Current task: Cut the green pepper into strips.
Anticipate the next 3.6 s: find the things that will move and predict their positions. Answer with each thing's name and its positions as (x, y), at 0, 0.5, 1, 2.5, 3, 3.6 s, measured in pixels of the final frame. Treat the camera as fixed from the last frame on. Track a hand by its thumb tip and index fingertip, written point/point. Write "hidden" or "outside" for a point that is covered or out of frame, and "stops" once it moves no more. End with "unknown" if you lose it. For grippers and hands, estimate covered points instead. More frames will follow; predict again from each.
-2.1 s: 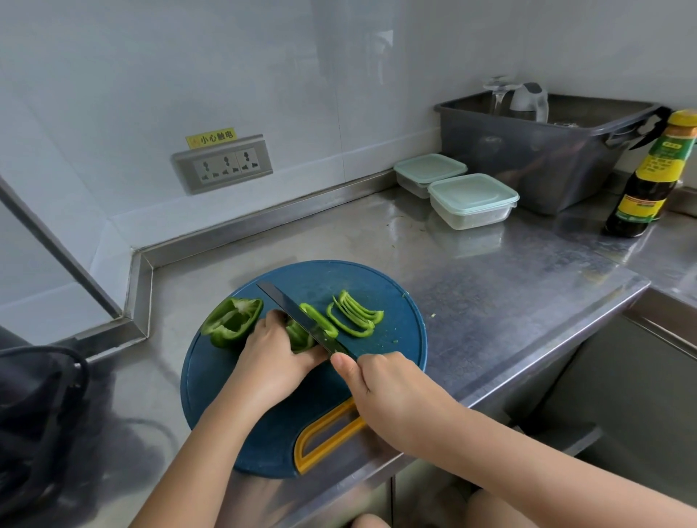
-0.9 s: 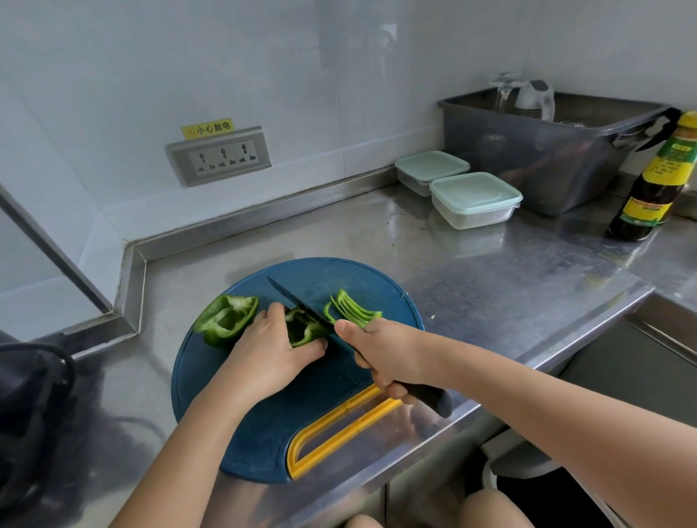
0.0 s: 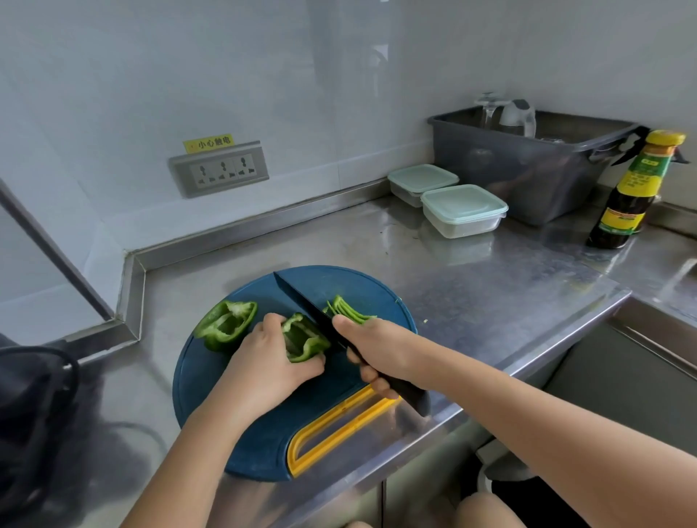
black kitchen knife: (326, 324) (323, 331) (314, 334) (312, 331) (320, 328) (330, 335)
left hand: (326, 354)/(292, 320) (325, 356)/(297, 338) (336, 356)/(299, 329) (325, 349)/(296, 322) (326, 343)/(290, 319) (318, 336)/(291, 318)
right hand: (332, 316)/(355, 358) (337, 342)/(370, 397) (329, 350)/(372, 394) (325, 340)/(359, 389) (337, 331)/(369, 375) (348, 348)/(388, 389)

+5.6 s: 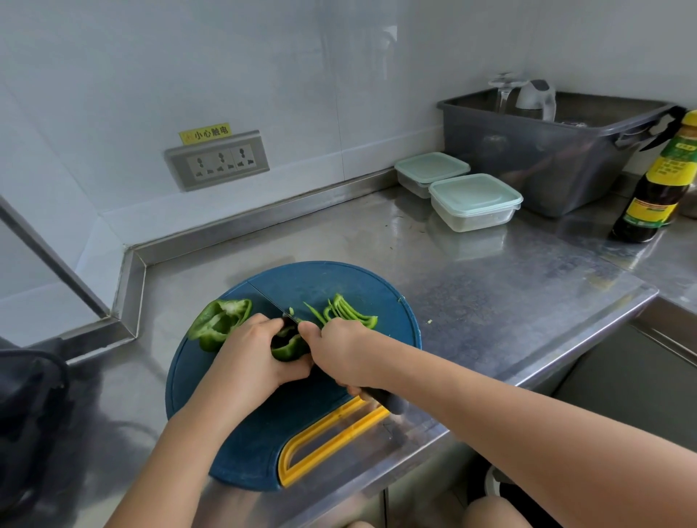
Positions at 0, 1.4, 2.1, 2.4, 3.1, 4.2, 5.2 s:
black kitchen knife: (296, 323) (307, 334) (298, 327) (303, 326) (293, 313) (310, 337) (309, 335)
left hand: (312, 360)/(288, 347) (312, 336)/(286, 313) (307, 332)/(285, 322) (312, 333)/(286, 326) (308, 341)/(292, 315) (313, 353)/(278, 322) (313, 352)/(282, 319)
right hand: (307, 327)/(313, 347) (324, 349)/(362, 395) (308, 335)/(338, 388) (313, 325)/(341, 377) (301, 315)/(323, 349) (331, 352)/(372, 397) (318, 340)/(344, 395)

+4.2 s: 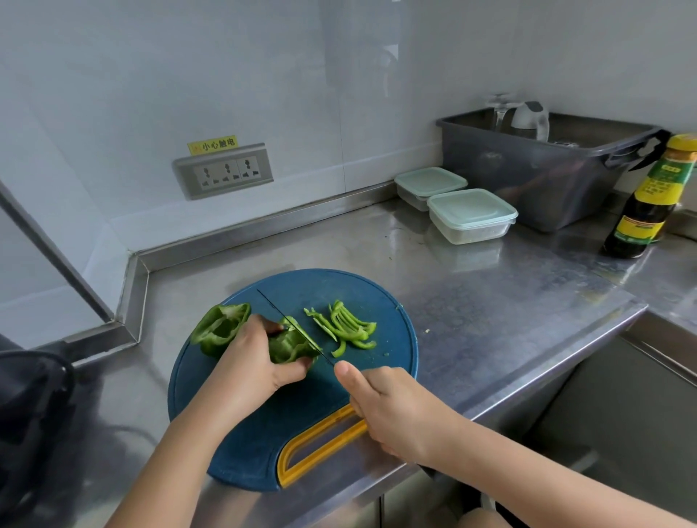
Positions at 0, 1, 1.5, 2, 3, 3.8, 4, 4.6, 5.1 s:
black kitchen knife: (311, 344) (311, 342) (308, 337) (290, 326) (332, 333) (307, 354) (310, 356) (309, 350) (312, 339)
left hand: (313, 360)/(280, 329) (313, 359)/(283, 326) (314, 361)/(289, 331) (303, 375)/(283, 340) (316, 373)/(302, 320) (321, 364)/(284, 323) (321, 366)/(288, 318) (318, 362)/(292, 320) (319, 363)/(288, 341)
right hand: (332, 358)/(371, 403) (319, 347)/(344, 401) (317, 338)/(340, 381) (312, 332)/(314, 354) (340, 328)/(361, 379) (322, 375)/(364, 425) (326, 373)/(370, 426) (324, 360)/(365, 411) (320, 342)/(355, 391)

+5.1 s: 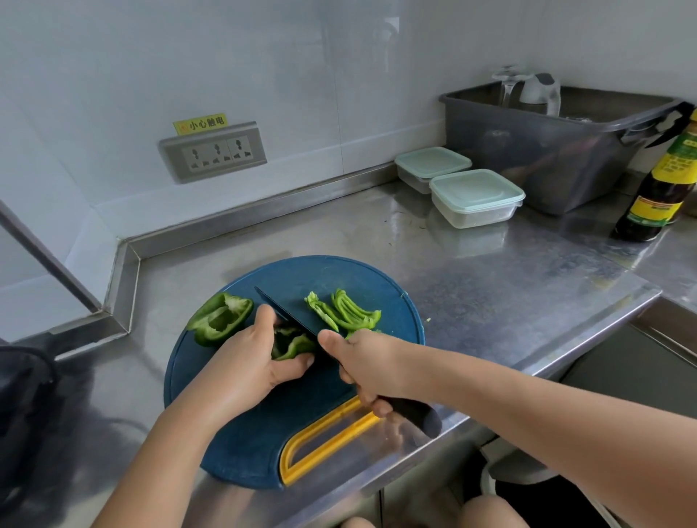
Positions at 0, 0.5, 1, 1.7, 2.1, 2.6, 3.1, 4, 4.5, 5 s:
black kitchen knife: (307, 330) (302, 312) (308, 325) (303, 339) (307, 341) (314, 338) (308, 341) (310, 330) (305, 328) (298, 316)
left hand: (315, 354)/(283, 332) (314, 363)/(289, 321) (320, 350)/(284, 314) (320, 349)/(280, 307) (319, 350)/(283, 318) (318, 342)/(287, 313) (317, 345)/(292, 308) (317, 350)/(290, 328) (317, 347)/(287, 330) (305, 355)/(290, 323)
right hand: (316, 333)/(352, 384) (317, 310)/(335, 354) (325, 341)/(349, 404) (319, 363)/(361, 416) (327, 362)/(372, 412) (335, 360)/(381, 402) (331, 365)/(374, 410) (321, 332)/(360, 385) (309, 330)/(345, 377) (311, 309)/(333, 355)

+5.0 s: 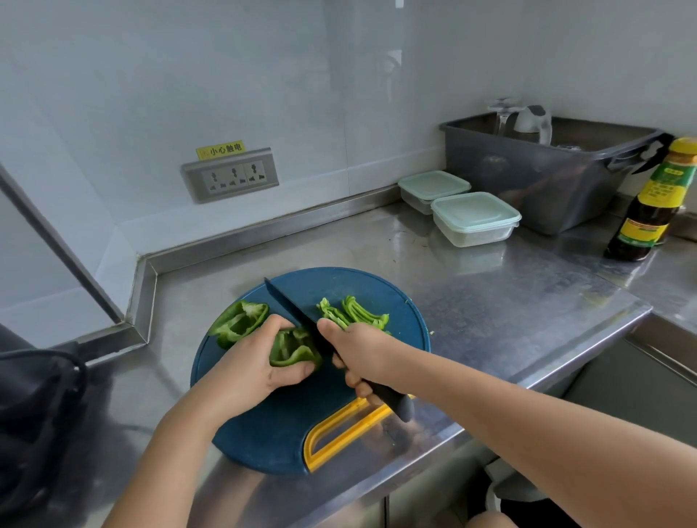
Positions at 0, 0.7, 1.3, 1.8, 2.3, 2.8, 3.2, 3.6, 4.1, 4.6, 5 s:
black kitchen knife: (310, 328) (323, 330) (325, 349) (321, 351) (323, 347) (316, 352) (320, 348) (324, 349) (320, 347) (303, 332) (313, 329)
green pepper half: (294, 348) (315, 352) (312, 354) (306, 358) (311, 353) (307, 357) (309, 356) (311, 355) (312, 357) (304, 361) (297, 350)
left hand: (317, 364)/(302, 334) (305, 326)/(301, 329) (295, 323)/(298, 330) (288, 322)/(293, 334) (293, 324)/(287, 325) (288, 326)/(295, 335) (292, 323)/(300, 338) (295, 320)/(297, 343) (289, 326)/(290, 338) (291, 327)/(291, 334) (280, 318)/(275, 316)
right hand: (323, 321)/(343, 364) (344, 347)/(370, 406) (345, 371)/(384, 419) (340, 373)/(373, 421) (343, 365)/(387, 416) (335, 375)/(375, 425) (335, 367)/(372, 421) (347, 359)/(364, 398) (331, 354)/(366, 403) (329, 348)/(338, 348) (324, 327)/(338, 377)

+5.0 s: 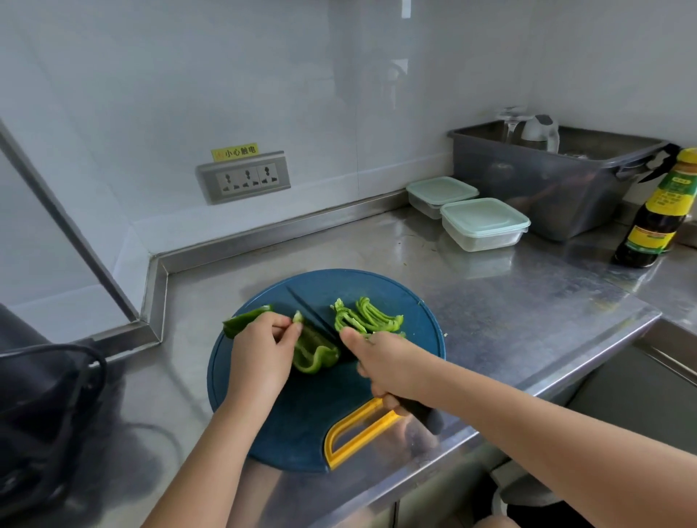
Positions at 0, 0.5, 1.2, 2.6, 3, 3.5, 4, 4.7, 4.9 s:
black kitchen knife: (331, 329) (333, 336) (331, 348) (324, 338) (310, 337) (335, 351) (340, 328) (329, 344) (329, 346)
left hand: (296, 317)/(291, 315) (303, 321)/(299, 323) (297, 323)/(300, 332) (293, 334)/(300, 343) (294, 334)/(298, 342) (308, 340)/(308, 338) (315, 329)/(304, 328) (308, 327)/(304, 335) (307, 326)/(303, 336)
right hand: (342, 327)/(355, 376) (349, 348)/(388, 404) (348, 367)/(391, 417) (335, 340)/(368, 383) (356, 374)/(344, 313) (361, 353)/(374, 394) (356, 334)/(378, 390) (346, 363)/(381, 415) (342, 364)/(376, 417)

